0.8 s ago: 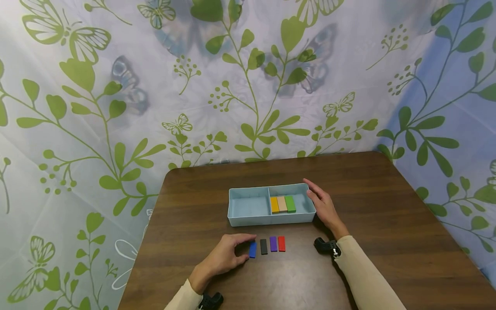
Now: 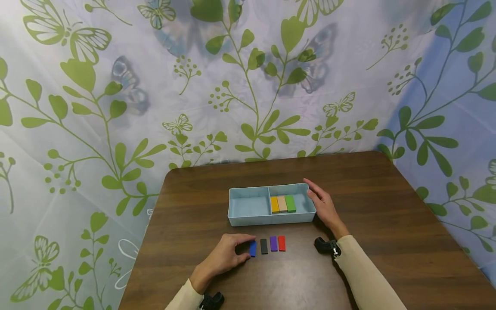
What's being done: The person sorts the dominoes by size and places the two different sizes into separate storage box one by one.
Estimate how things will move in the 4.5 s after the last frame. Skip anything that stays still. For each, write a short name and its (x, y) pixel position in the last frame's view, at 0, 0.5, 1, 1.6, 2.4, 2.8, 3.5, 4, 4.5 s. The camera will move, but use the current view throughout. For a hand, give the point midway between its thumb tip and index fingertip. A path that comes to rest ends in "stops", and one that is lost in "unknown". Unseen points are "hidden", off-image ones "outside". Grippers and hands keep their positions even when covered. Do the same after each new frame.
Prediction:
blue domino: (253, 249) (250, 240) (248, 226) (247, 213) (253, 200) (259, 201) (263, 203) stops
left hand: (257, 248) (253, 239) (250, 227) (250, 213) (258, 200) (264, 201) (268, 202) stops

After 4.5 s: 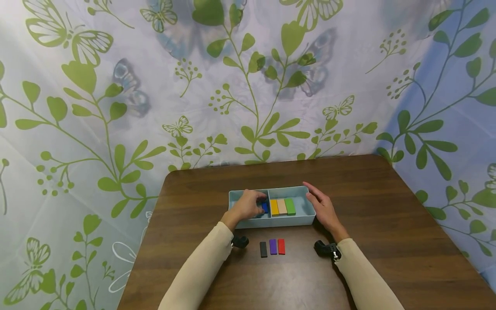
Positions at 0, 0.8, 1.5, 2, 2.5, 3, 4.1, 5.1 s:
left hand: (269, 205) (270, 205) (271, 201) (275, 203) (276, 216) (273, 233) (267, 244) (269, 248)

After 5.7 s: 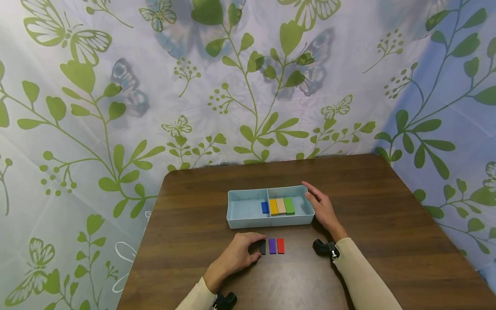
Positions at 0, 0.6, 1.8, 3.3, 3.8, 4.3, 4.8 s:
black domino: (262, 246) (262, 245) (251, 215) (254, 204) (255, 205) (257, 206) (259, 208)

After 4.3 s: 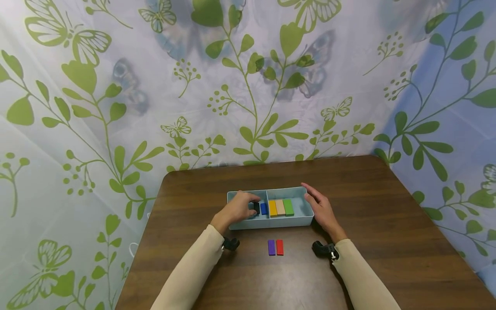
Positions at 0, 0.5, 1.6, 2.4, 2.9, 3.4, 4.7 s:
left hand: (262, 207) (264, 208) (265, 208) (269, 207) (271, 211) (273, 223) (277, 248)

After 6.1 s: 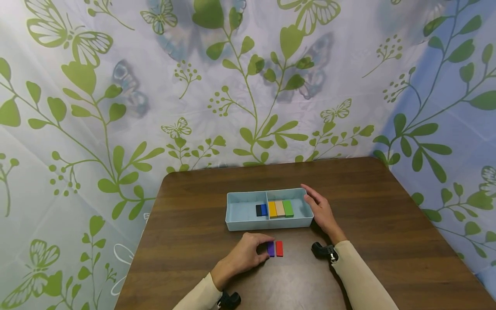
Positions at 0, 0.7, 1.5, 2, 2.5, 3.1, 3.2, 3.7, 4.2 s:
purple domino: (271, 249) (268, 239) (257, 219) (252, 209) (251, 205) (251, 206) (252, 207) stops
left hand: (276, 249) (273, 239) (262, 220) (257, 210) (256, 206) (256, 205) (257, 205) (259, 207) (260, 209)

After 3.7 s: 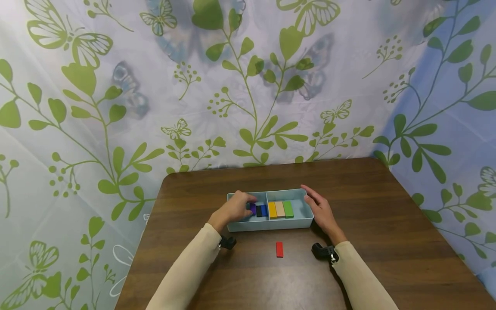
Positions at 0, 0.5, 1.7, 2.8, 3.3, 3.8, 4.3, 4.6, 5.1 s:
left hand: (259, 208) (260, 209) (261, 208) (268, 209) (274, 214) (281, 227) (284, 241) (283, 244) (286, 251)

